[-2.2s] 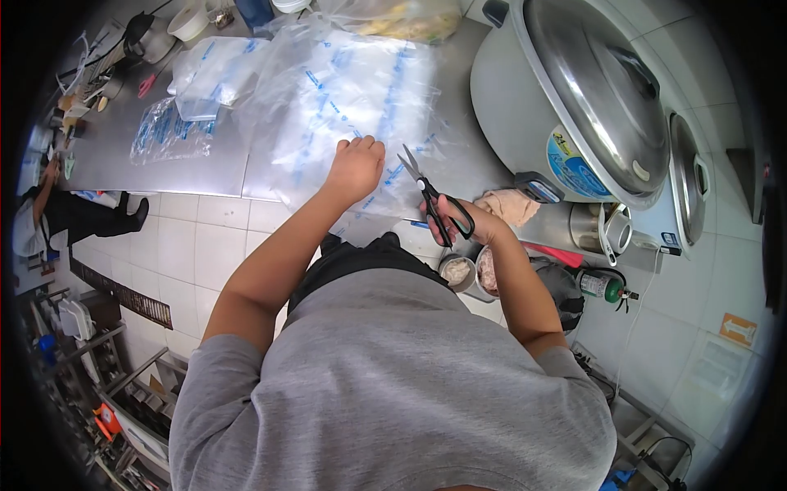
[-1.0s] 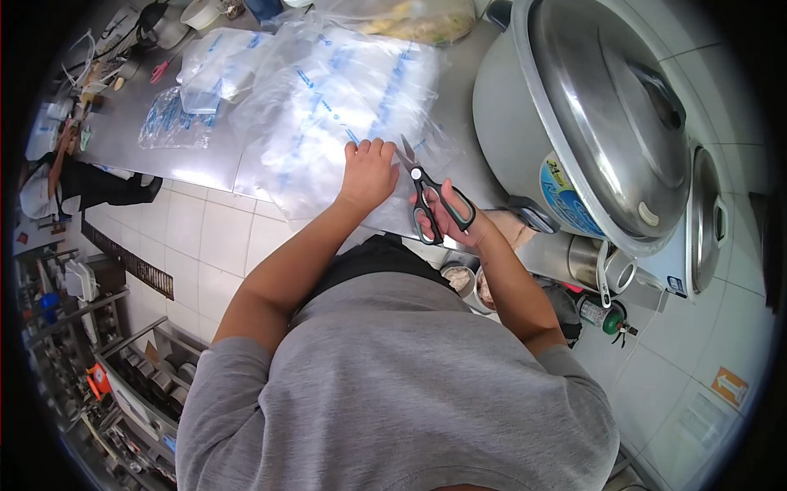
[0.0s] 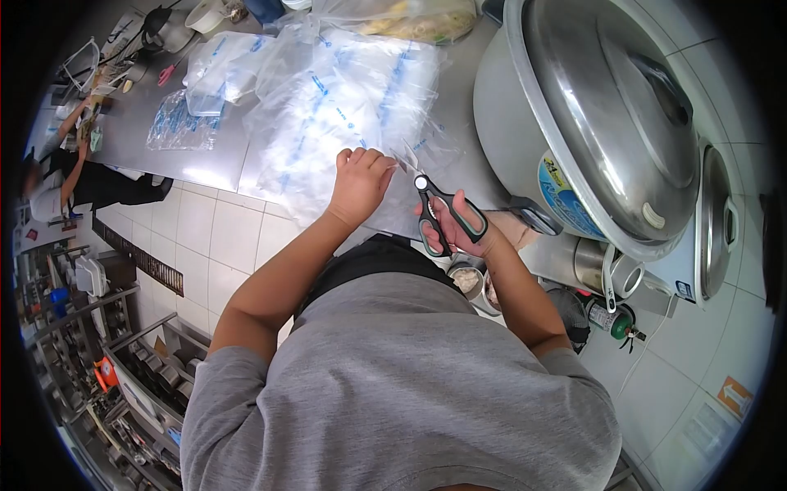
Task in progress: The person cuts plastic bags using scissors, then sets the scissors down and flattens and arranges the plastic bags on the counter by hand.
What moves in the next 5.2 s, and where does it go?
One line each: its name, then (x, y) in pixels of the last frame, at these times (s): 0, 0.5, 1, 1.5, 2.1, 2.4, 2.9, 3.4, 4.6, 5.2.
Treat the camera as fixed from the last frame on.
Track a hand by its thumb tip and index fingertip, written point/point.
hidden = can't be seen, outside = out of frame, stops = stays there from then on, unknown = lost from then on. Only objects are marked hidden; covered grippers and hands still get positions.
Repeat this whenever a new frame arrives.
black-handled scissors: (427, 189) (424, 197) (416, 194) (417, 198) (421, 192) (433, 197) (426, 200) (430, 193) (405, 133) (406, 136)
clear plastic bag with blue print: (344, 133) (344, 137) (342, 139) (346, 142) (351, 140) (347, 139) (360, 139) (365, 141) (359, 154) (359, 144)
left hand: (389, 171)/(392, 165) (378, 179)/(384, 172) (377, 181)/(382, 169) (386, 192)/(389, 172) (400, 193)/(399, 166) (382, 162)/(372, 139) (407, 192)/(404, 164) (408, 195)/(414, 188) (400, 232)/(409, 226) (375, 233)/(374, 230)
right hand: (467, 190)/(418, 215) (459, 195)/(423, 223) (454, 194)/(407, 219) (448, 206)/(407, 221) (451, 199)/(410, 215) (449, 209)/(425, 217) (447, 207)/(420, 219) (460, 195)/(416, 214) (421, 126)/(392, 157) (424, 133)/(393, 160)

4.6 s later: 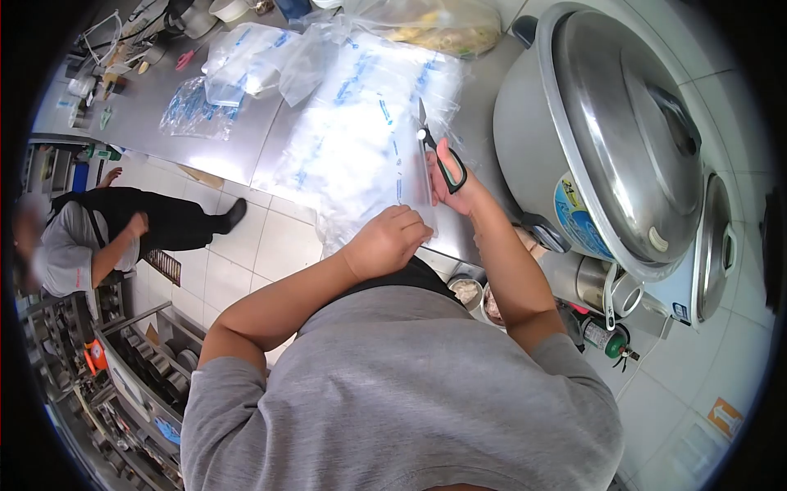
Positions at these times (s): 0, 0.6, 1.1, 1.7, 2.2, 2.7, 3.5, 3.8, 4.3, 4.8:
black-handled scissors: (427, 142) (430, 146) (431, 132) (464, 168) (487, 190) stops
clear plastic bag with blue print: (384, 160) (400, 147) (414, 146) (398, 151) (380, 167) (303, 145) (106, 140) (108, 112) (304, 91) (330, 97)
large stack of plastic bags: (371, 117) (371, 117) (371, 117) (371, 117) (371, 117) (371, 117) (371, 117) (371, 117) (371, 117) (379, 103)
left hand: (418, 239)/(428, 234) (394, 238)/(394, 236) (402, 265)/(403, 262) (358, 262)/(363, 249) (322, 174)/(317, 150) (294, 139)/(289, 126) (174, 132)/(184, 112) (265, 109)/(288, 104) (312, 112)/(313, 104) (342, 123)/(321, 101)
right hand: (446, 138)/(412, 165) (449, 145)/(414, 168) (445, 132)/(412, 154) (448, 186)/(464, 180) (468, 213)/(490, 195) (433, 185)/(454, 169) (273, 134)/(310, 118) (293, 117)/(302, 90) (413, 103)/(433, 86) (415, 117)/(455, 109)

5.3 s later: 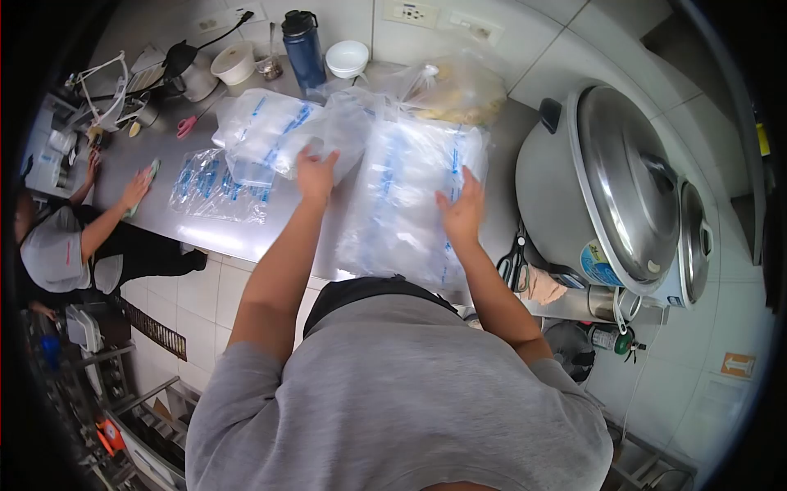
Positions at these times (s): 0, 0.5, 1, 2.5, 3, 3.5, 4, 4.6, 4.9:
black-handled scissors: (519, 248) (519, 248) (519, 248) (519, 248) (519, 248) (519, 248) (519, 248) (516, 253) (513, 270)
clear plastic bag with blue print: (338, 135) (360, 181) (287, 158) (407, 217) (374, 261) (410, 232) (411, 237) (395, 221) (399, 209)
left hand: (332, 151)/(313, 145) (378, 179)/(383, 174) (337, 163)/(290, 125) (336, 222)/(341, 226) (370, 258)/(353, 258) (309, 228)/(292, 227) (329, 242)/(322, 229) (317, 237)/(335, 220) (404, 255)/(403, 242)
right hand: (437, 194)/(465, 169) (401, 206)/(402, 173) (482, 146)/(474, 149) (495, 211)/(502, 200) (365, 246)/(371, 236) (499, 252)/(506, 250) (485, 286)/(489, 282) (506, 280)/(523, 266) (510, 297)/(513, 279)

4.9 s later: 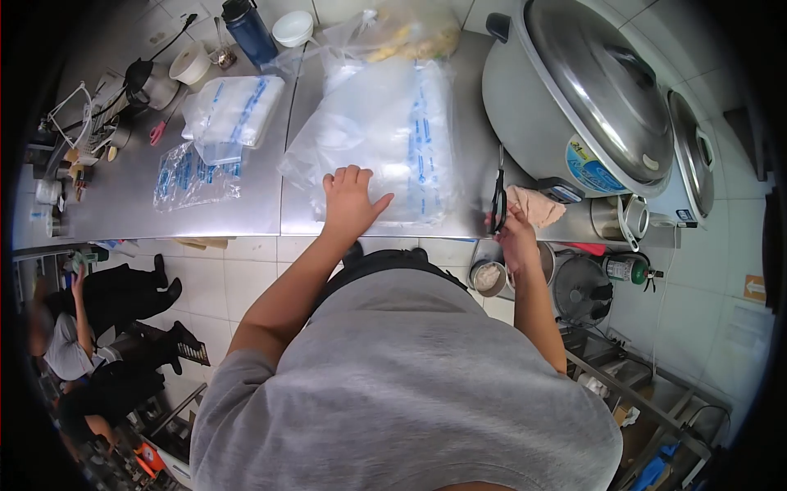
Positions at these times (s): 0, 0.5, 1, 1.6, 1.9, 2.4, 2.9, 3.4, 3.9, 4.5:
black-handled scissors: (499, 190) (507, 212) (489, 218) (473, 224) (459, 217) (461, 210) (473, 207) (486, 207) (488, 201) (531, 247)
clear plastic bag with blue print: (363, 147) (369, 149) (368, 157) (368, 164) (370, 165) (380, 177) (412, 180) (418, 178) (425, 180) (434, 183)
left hand: (376, 191)/(371, 177) (340, 193)/(347, 188) (391, 180)/(388, 176) (394, 182)/(390, 180) (411, 173)/(401, 172) (429, 180)/(419, 177) (462, 203)/(460, 200) (434, 174)/(433, 150) unknown
right hand: (500, 219)/(502, 201) (503, 254)/(492, 217) (477, 248)/(476, 226) (490, 241)/(457, 240) (491, 230)/(441, 236) (479, 223)/(439, 224) (469, 218)/(443, 205) (485, 222)/(460, 208) (494, 204)/(469, 200) (523, 257)/(512, 253)

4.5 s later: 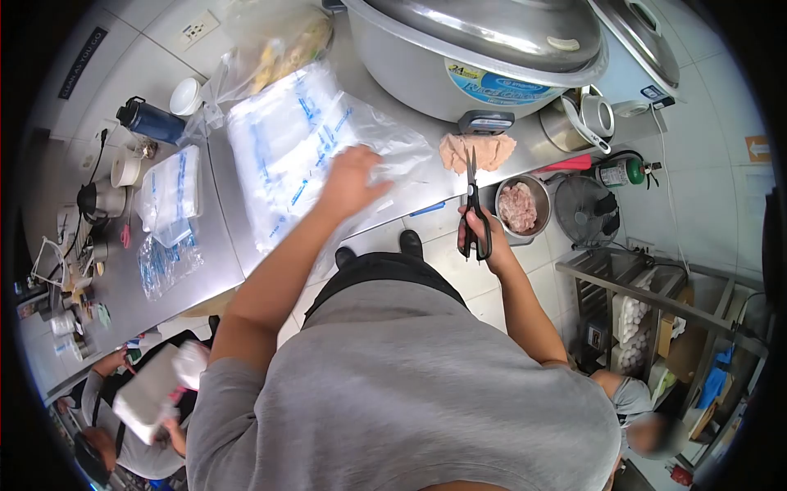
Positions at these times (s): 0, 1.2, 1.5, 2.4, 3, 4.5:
black-handled scissors: (472, 198) (456, 180) (457, 178) (441, 155) (407, 134) (405, 206)
clear plastic bag with blue print: (344, 178) (349, 183) (354, 180) (367, 182) (366, 191) (320, 172)
left hand: (381, 183)/(378, 160) (427, 178)/(419, 159) (426, 169)/(426, 167) (455, 206)/(461, 203) (460, 256)/(467, 248) (321, 207)/(324, 182)
right hand: (467, 213)/(459, 212) (465, 187)/(458, 198) (468, 178)/(455, 198) (443, 154)/(434, 171) (401, 159)/(398, 152) (380, 218)/(404, 208)

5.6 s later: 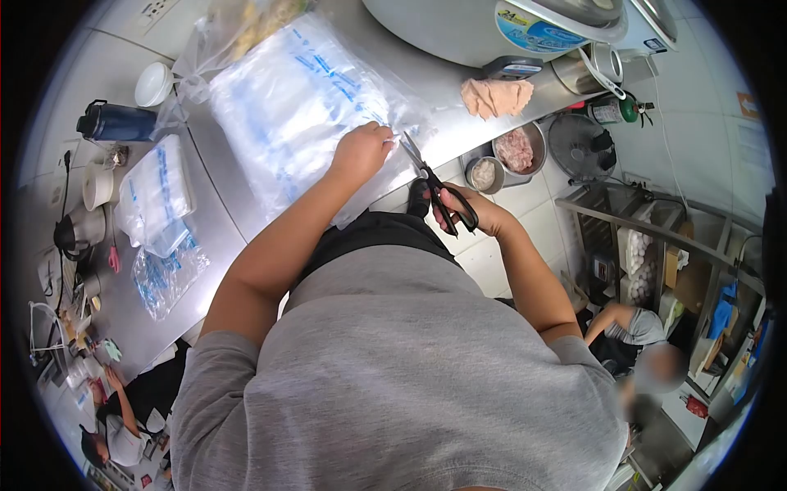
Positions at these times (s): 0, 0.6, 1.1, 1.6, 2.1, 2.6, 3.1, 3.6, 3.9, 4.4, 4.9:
black-handled scissors: (429, 178) (427, 161) (428, 152) (442, 164) (426, 162) (418, 146) (404, 137) (418, 153) (414, 150) stops
clear plastic bag with blue print: (338, 135) (333, 124) (333, 119) (333, 123) (331, 123) (327, 120) (329, 118) (328, 116) (328, 116) (325, 115) (319, 118)
left hand: (390, 143)/(387, 139) (399, 146)/(391, 129) (405, 147)/(385, 109) (389, 149)/(382, 126) (383, 143)/(379, 136) (398, 145)/(370, 106) (397, 147)/(367, 104) (396, 155)/(379, 115) (398, 160)/(388, 122) (389, 143)/(381, 128) (383, 131)/(377, 130)
right hand: (440, 189)/(427, 200) (430, 177)/(429, 181) (445, 166)/(427, 176) (456, 179)/(439, 187) (434, 171)/(426, 181) (430, 153)/(418, 167) (438, 133)/(398, 160) (418, 173)/(414, 171) (415, 165)/(412, 169) (430, 148)/(416, 166) (431, 148)/(416, 172)

